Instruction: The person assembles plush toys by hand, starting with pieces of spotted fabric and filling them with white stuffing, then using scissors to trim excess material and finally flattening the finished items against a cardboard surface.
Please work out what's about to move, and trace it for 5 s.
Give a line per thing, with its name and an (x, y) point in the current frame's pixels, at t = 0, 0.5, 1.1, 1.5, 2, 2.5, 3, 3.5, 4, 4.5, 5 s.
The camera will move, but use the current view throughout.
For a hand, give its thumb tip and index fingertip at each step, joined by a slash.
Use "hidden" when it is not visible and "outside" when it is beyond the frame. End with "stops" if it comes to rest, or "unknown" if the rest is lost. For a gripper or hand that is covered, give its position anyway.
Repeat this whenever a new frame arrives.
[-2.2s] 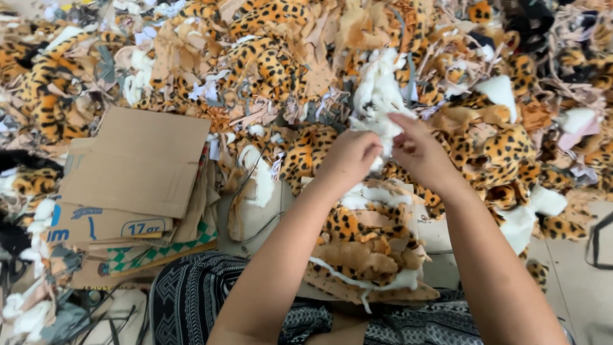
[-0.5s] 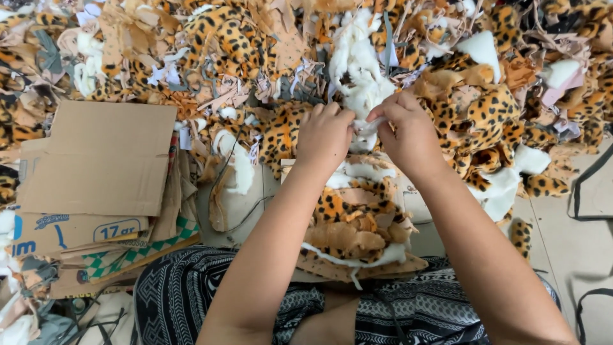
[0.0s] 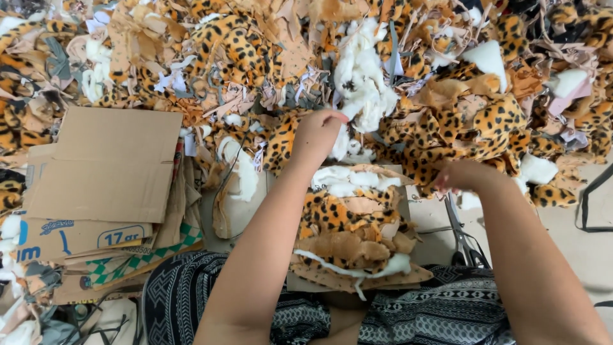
black-handled scissors: (461, 238) (455, 239) (443, 186) (400, 170) (426, 174) (403, 108) (361, 137) (351, 116) (367, 109) (400, 116) (464, 218)
large white stuffing clump: (363, 77) (356, 78) (358, 80) (355, 75) (360, 83) (365, 79) (360, 77) (365, 70) (370, 69) (370, 103) (370, 103)
left hand: (338, 119)/(349, 119) (331, 127)/(345, 119) (346, 138)/(357, 128) (349, 136)/(357, 125) (316, 114)/(315, 115) (313, 111)/(318, 112) (314, 111)/(315, 107) (330, 111)/(331, 103) (348, 107)/(356, 85) (337, 86)/(347, 72) (356, 82)/(367, 70)
right hand: (444, 188)/(437, 190) (448, 221)/(462, 220) (435, 169)/(436, 158) (419, 189)/(421, 186) (439, 188)/(434, 173) (416, 108)/(394, 120) (384, 138)/(364, 153) (372, 112)/(344, 127) (385, 122)/(351, 110) (392, 139)/(395, 127) (494, 226)/(483, 218)

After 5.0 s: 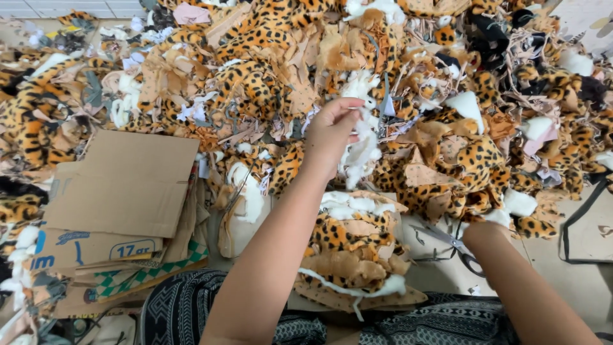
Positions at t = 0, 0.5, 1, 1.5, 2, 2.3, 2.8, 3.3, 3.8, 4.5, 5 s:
black-handled scissors: (456, 244) (481, 276) stops
small white stuffing piece: (360, 149) (348, 146) (362, 198) (361, 215) (355, 215) (353, 222) stops
squarish leopard-print fabric piece: (289, 165) (289, 165) (289, 165) (289, 165) (289, 165) (289, 165) (289, 165) (323, 150) (377, 186) (342, 260) (337, 259)
left hand: (356, 114)/(365, 105) (310, 100)/(319, 88) (401, 210)/(373, 132) (339, 211)/(334, 197) (347, 225)/(342, 203) (347, 242)/(336, 215) (308, 197)/(305, 188) (310, 136)/(308, 129) (355, 186)/(347, 188) (315, 234)/(314, 219) (307, 223)/(308, 220)
right hand: (484, 252)/(474, 245) (372, 165)/(368, 161) (380, 172)/(372, 149) (383, 210)/(386, 206) (356, 227)/(360, 200) (353, 242)/(365, 211) (383, 231)/(385, 205) (365, 193)/(358, 180) (378, 170)/(385, 165) (364, 240)/(361, 227) (364, 252)/(360, 222)

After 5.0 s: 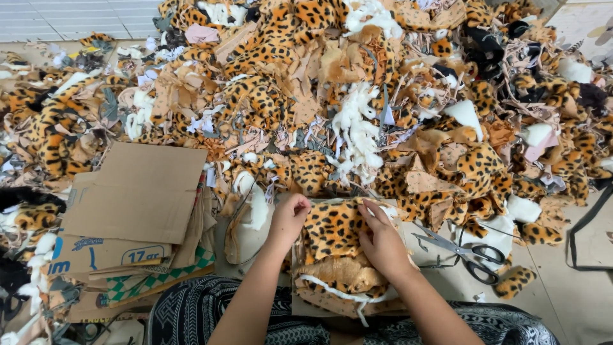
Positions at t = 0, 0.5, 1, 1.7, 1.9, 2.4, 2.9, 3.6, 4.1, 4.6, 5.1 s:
squarish leopard-print fabric piece: (333, 228) (335, 227) (339, 217) (339, 222) (327, 217) stops
long leopard-print fabric piece: (306, 172) (306, 172) (306, 172) (306, 172) (306, 172) (307, 173) (397, 164) (360, 197) (358, 236) (350, 255) (343, 267)
left hand: (309, 210)/(311, 208) (305, 203)/(309, 203) (346, 237)/(338, 209) (347, 237)/(340, 213) (317, 198)/(321, 187) (292, 166)/(293, 167) (374, 170)/(371, 138) (319, 227)/(306, 193) (330, 254)/(316, 232) (317, 263)/(318, 242) (300, 272)/(305, 248)
right hand: (364, 235)/(359, 207) (363, 236)/(363, 208) (339, 239)/(347, 208) (338, 243)/(345, 213) (369, 227)/(361, 210) (387, 219)/(371, 214) (442, 191)/(374, 188) (402, 184)/(396, 155) (391, 212)/(389, 194) (387, 261)/(388, 245) (378, 285)/(377, 272)

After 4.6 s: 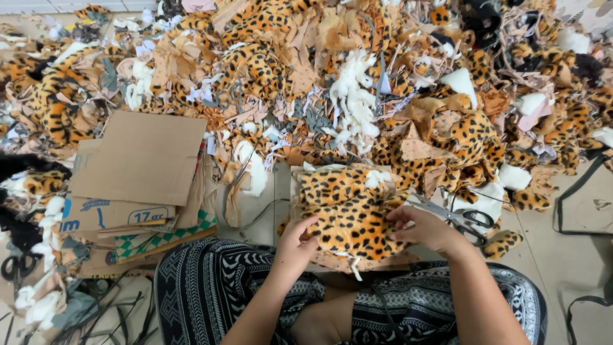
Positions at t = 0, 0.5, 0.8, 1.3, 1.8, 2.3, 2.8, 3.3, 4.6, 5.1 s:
long leopard-print fabric piece: (352, 228) (344, 241) (348, 239) (329, 240) (336, 237) (337, 235) (338, 234) (350, 243) (355, 249) (355, 249)
small leopard-print fabric piece: hidden hidden hidden hidden hidden hidden hidden hidden (401, 193) (381, 210)
left hand: (320, 237)/(320, 216) (303, 246)/(307, 223) (311, 238)/(311, 213) (371, 254)/(368, 228) (372, 257)/(379, 242) (370, 255)/(377, 241) (371, 255)/(377, 239) (344, 222)/(337, 193) (380, 208)/(381, 194) (377, 176)/(386, 174)
right hand: (388, 235)/(389, 220) (379, 259)/(378, 246) (398, 215)/(394, 218) (394, 236)/(391, 241) (374, 210)/(369, 207) (385, 199)/(384, 208) (379, 191)/(380, 176) (337, 223)/(352, 186) (420, 197)/(415, 174) (393, 225)/(397, 221)

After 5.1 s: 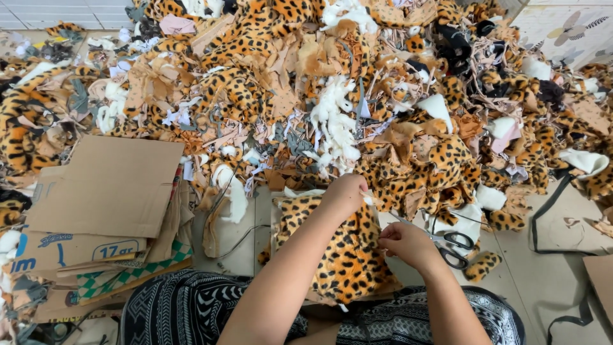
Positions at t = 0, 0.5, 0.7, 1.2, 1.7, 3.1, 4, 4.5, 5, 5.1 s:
small leopard-print fabric piece: (365, 228) (361, 230) (356, 228) (338, 222) (336, 219) (366, 225) hidden hidden hidden hidden
plain cardboard sheet: (109, 186) (109, 186) (109, 186) (109, 186) (109, 186) (118, 195) (334, 219) (349, 254) stops
left hand: (360, 195)/(368, 192) (348, 192)/(356, 191) (350, 209)/(352, 199) (323, 236)/(317, 211) (324, 236)/(316, 212) (167, 229)/(164, 242) (277, 261)/(285, 241) (288, 237)/(289, 234) (333, 250)/(330, 222) (349, 262)/(338, 221)
right hand: (377, 244)/(381, 239) (377, 235)/(375, 230) (359, 233)/(359, 207) (324, 237)/(345, 206) (331, 235)/(335, 207) (192, 225)/(194, 216) (380, 163)/(370, 165) (377, 204)/(387, 193) (355, 245)/(362, 205) (362, 278)/(352, 218)

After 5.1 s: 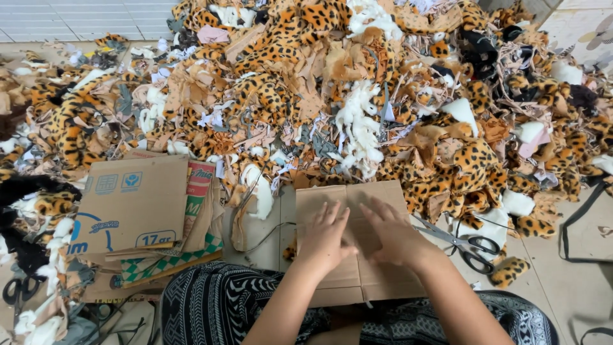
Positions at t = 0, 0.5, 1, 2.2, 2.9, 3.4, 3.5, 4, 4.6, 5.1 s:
plain cardboard sheet: (355, 242) (354, 228) (349, 220) (357, 249) stops
tan-backed spotted fabric scrap: (308, 108) (308, 108) (308, 108) (308, 108) (316, 106) (349, 151) (353, 173) (353, 233) stops
left hand: (358, 250)/(348, 210) (357, 257)/(355, 208) (352, 246)/(351, 199) (347, 159)/(347, 151) (315, 116)/(316, 112) (300, 151)/(315, 159) (303, 151)/(337, 167) (331, 225)/(316, 201) (321, 217)/(315, 196) (321, 216)/(325, 201)
right hand: (371, 268)/(362, 209) (375, 267)/(361, 207) (370, 261)/(358, 205) (336, 176)/(337, 156) (334, 139)/(331, 136) (349, 140)/(349, 142) (359, 162)/(355, 163) (379, 230)/(382, 211) (384, 228)/(382, 220) (385, 225)/(388, 218)

